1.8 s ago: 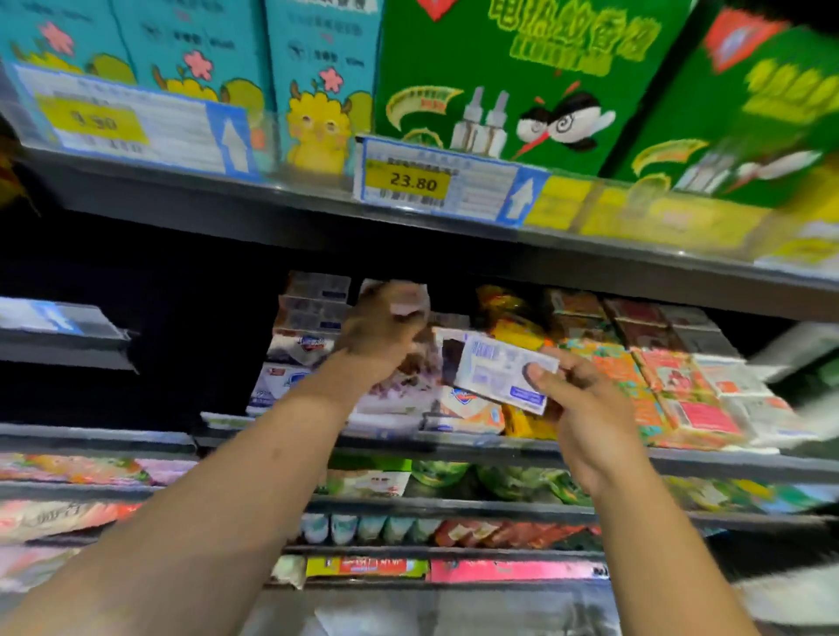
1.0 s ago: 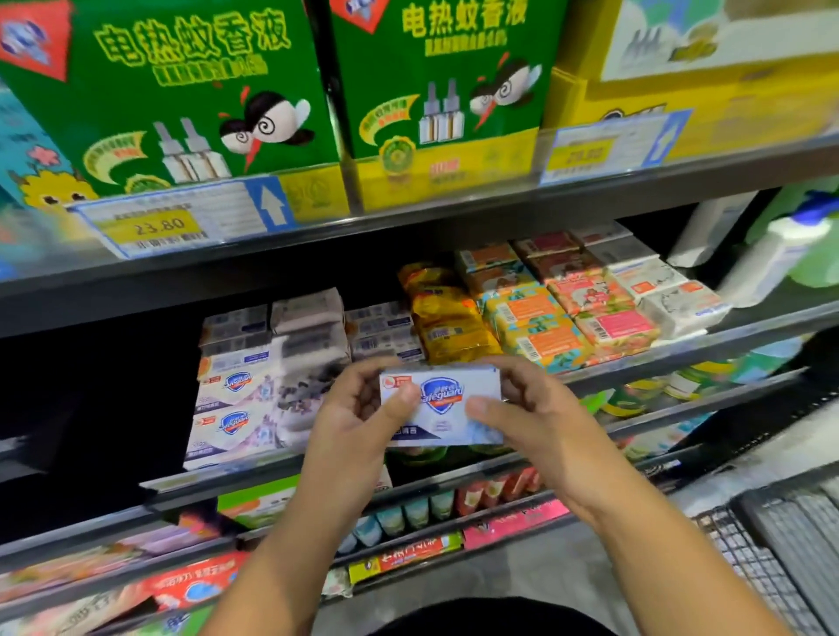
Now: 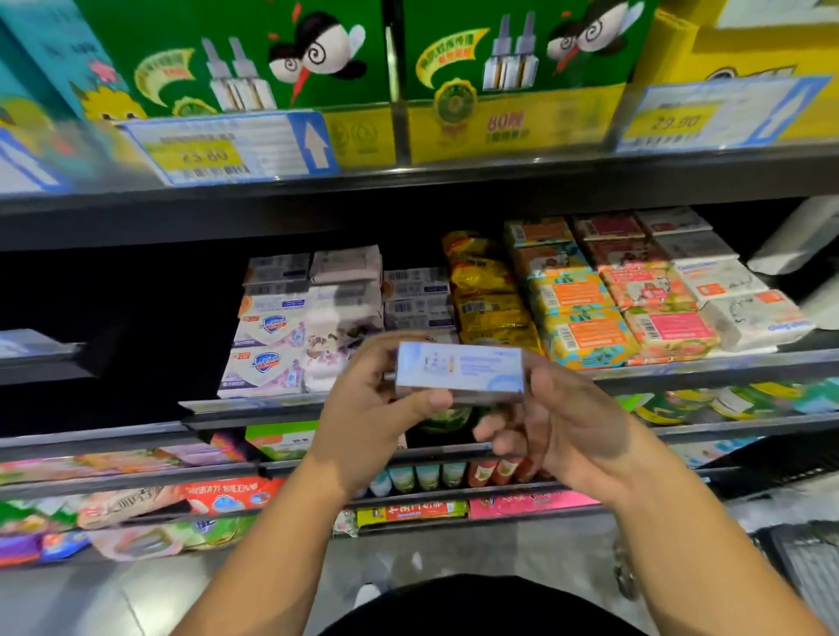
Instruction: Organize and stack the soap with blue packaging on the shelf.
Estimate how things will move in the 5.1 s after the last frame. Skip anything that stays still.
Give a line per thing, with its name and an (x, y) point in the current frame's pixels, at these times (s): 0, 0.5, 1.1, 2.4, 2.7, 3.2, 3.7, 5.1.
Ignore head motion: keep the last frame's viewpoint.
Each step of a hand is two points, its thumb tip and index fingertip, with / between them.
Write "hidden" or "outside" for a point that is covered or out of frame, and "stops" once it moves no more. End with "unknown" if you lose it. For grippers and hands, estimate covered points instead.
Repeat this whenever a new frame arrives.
blue and white Safeguard soap box: (459, 371) (399, 381) (261, 374) (136, 407) (124, 405) (135, 406) (208, 394) (270, 258)
left hand: (457, 394)/(432, 348) (402, 419)/(371, 327) (275, 386)/(250, 313) (187, 432)/(147, 357) (175, 431)/(119, 357) (222, 449)/(200, 366) (242, 382)/(237, 357) (265, 277)/(261, 240)
right hand: (533, 385)/(466, 358) (444, 337)/(446, 346) (332, 357)/(343, 316) (238, 448)/(221, 394) (229, 435)/(281, 326) (193, 413)/(251, 340) (275, 364)/(267, 362) (300, 314)/(335, 273)

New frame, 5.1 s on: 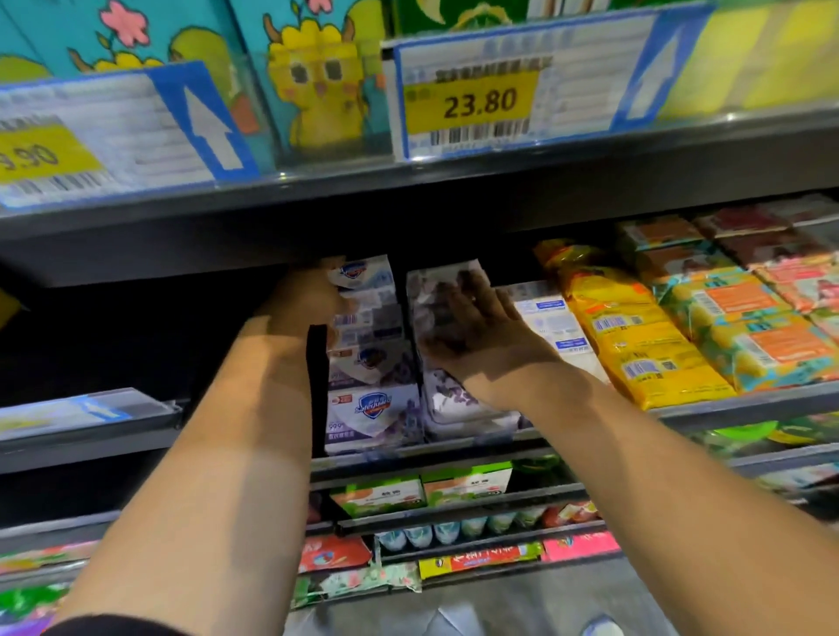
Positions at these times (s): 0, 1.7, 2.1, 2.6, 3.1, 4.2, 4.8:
orange and white Safeguard soap box: (532, 300) (520, 289) (551, 299) (621, 358) (520, 437) (457, 446) (471, 432)
left hand: (352, 305)/(341, 264) (505, 331)/(477, 291) (508, 336)/(481, 291) (527, 392)/(529, 267) (486, 404)/(480, 365) (419, 471)/(416, 399) (456, 479)/(434, 385)
right hand: (422, 344)/(433, 295) (542, 318)/(527, 257) (548, 317)/(580, 315) (644, 343)/(657, 352) (552, 440)/(534, 398) (481, 497)/(479, 410) (510, 499)/(492, 395)

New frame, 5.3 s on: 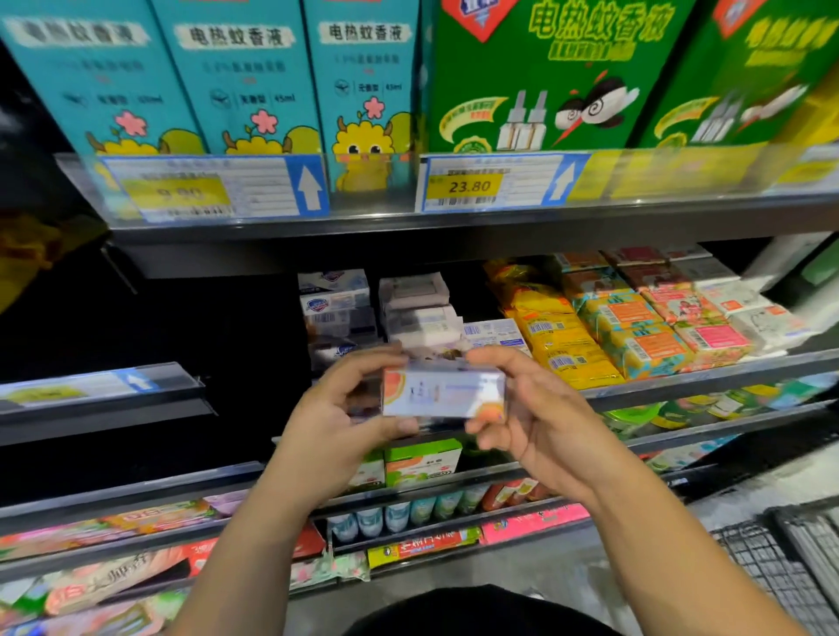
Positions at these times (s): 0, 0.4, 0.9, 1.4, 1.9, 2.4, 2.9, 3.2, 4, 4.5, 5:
orange and white Safeguard soap box: (443, 395) (447, 420) (420, 410) (454, 389) (443, 386) (430, 407) (428, 376) (390, 343) (341, 310) stops
purple and white Safeguard soap box: (493, 336) (493, 336) (493, 336) (493, 336) (493, 336) (493, 336) (493, 336) (493, 336) (493, 336) (493, 336) (478, 328)
left hand: (429, 422)/(410, 362) (428, 493)/(424, 391) (418, 418)/(386, 360) (441, 404)/(402, 341) (434, 429)/(399, 354) (384, 376)/(386, 371) (428, 398)/(415, 348) (399, 374)/(388, 310) (340, 336)/(341, 313) (475, 329)/(465, 300) (459, 334)/(447, 300)
right hand: (494, 385)/(462, 362) (475, 390)/(466, 377) (438, 463)/(440, 400) (466, 436)/(474, 382) (454, 404)/(456, 348) (456, 387)/(452, 385) (440, 365)/(447, 342) (430, 341)/(431, 318) (414, 362)/(422, 314) (506, 365)/(486, 313) (506, 369)/(483, 304)

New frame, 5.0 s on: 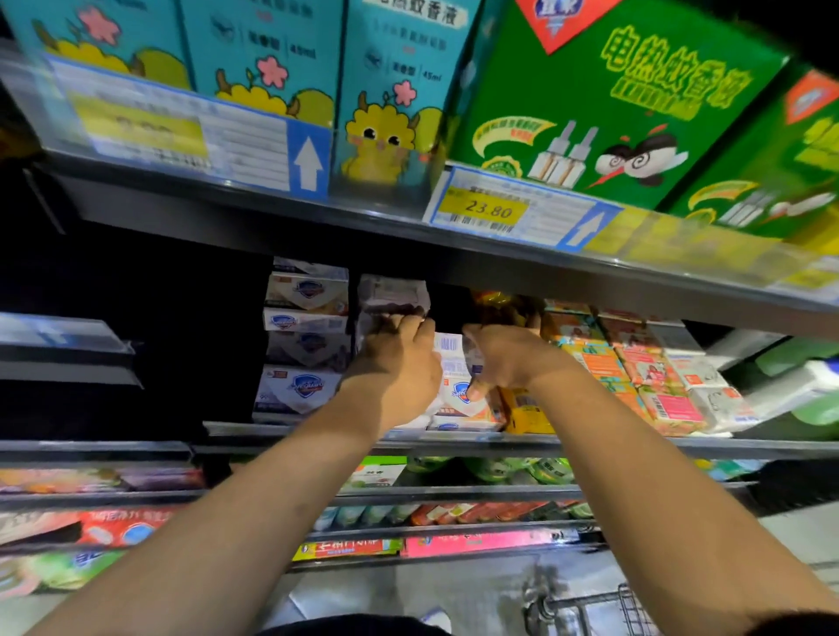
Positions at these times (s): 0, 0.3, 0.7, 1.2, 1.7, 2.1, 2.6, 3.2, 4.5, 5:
purple and white Safeguard soap box: (454, 353) (455, 351) (494, 355) (555, 432) (475, 482) (560, 523) (777, 494) outside outside (815, 549)
left hand: (431, 351)/(426, 313) (442, 349)/(427, 306) (444, 353)/(430, 313) (471, 449)/(521, 392) (438, 463)/(441, 425) (462, 537)/(478, 420) (541, 434)/(524, 361) (557, 436)/(542, 381) (581, 467)/(547, 402) (577, 470)/(549, 389)
right hand: (469, 397)/(461, 325) (472, 386)/(476, 339) (487, 369)/(514, 342) (548, 414)/(539, 402) (522, 468)/(477, 445) (524, 470)/(529, 437) (576, 434)/(558, 404) (589, 458)/(569, 415) (572, 477)/(568, 435) (551, 503)/(566, 431)

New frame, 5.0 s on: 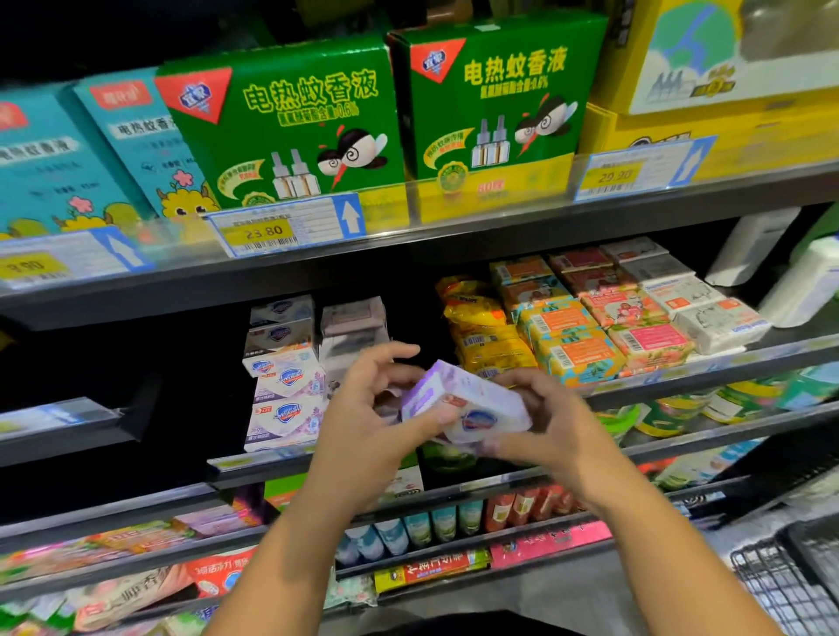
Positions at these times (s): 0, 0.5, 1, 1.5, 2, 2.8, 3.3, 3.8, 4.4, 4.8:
purple and white Safeguard soap box: (465, 405) (476, 407) (461, 424) (436, 395) (390, 413) (281, 371) stops
orange and white Safeguard soap box: (433, 384) (433, 384) (433, 384) (433, 384) (433, 384) (433, 384) (433, 384) (434, 391) (432, 385) (442, 363)
left hand: (460, 415)/(422, 352) (490, 470)/(464, 388) (421, 400)/(431, 412) (416, 400)/(411, 377) (410, 452)/(394, 362) (282, 401)/(280, 369) (324, 364)/(322, 353) (396, 344)/(388, 316) (384, 345)/(386, 317) (387, 348)/(391, 321)
right hand: (476, 455)/(489, 388) (474, 432)/(490, 354) (483, 393)/(474, 424) (475, 373)/(465, 382) (415, 408)/(418, 374) (360, 409)/(367, 347) (429, 370)/(416, 347) (445, 401)/(435, 368) (440, 393)/(435, 360) (449, 366)/(453, 335)

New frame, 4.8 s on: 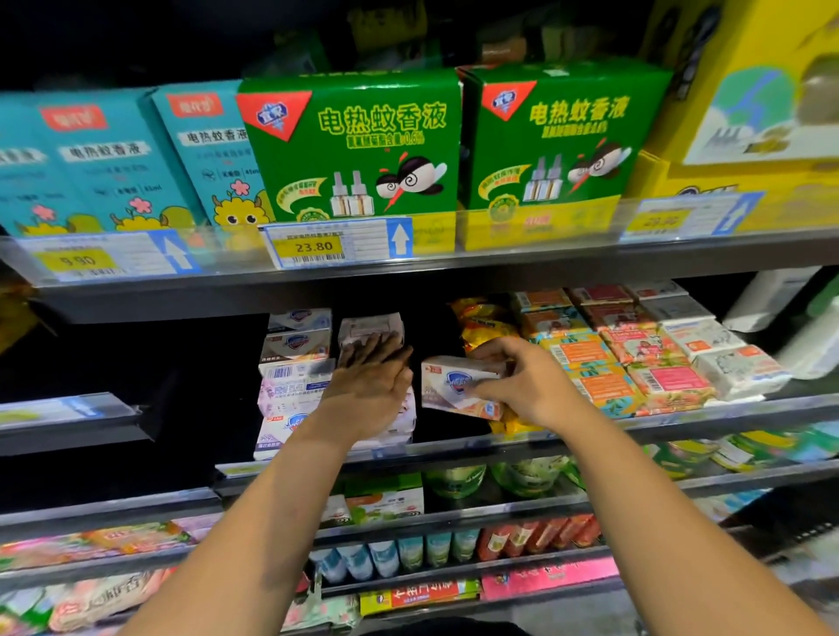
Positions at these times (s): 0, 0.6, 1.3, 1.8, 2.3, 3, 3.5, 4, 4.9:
orange and white Safeguard soap box: (463, 387) (531, 397) (504, 437) (469, 430) (491, 413) (472, 429) (466, 422) (482, 420) (490, 428)
left hand: (406, 367)/(410, 339) (439, 412)/(449, 348) (466, 434)/(452, 374) (446, 411)/(435, 377) (459, 419)/(446, 380) (453, 435)/(440, 392) (451, 435)/(439, 379) (511, 440)/(488, 358) (449, 394)/(439, 388)
right hand: (468, 391)/(474, 360) (531, 374)/(533, 377) (505, 405)/(507, 366) (473, 424)/(473, 395) (488, 457)/(488, 390) (484, 435)/(482, 404) (489, 462)/(480, 401) (458, 480)/(456, 422) (511, 410)/(510, 413)

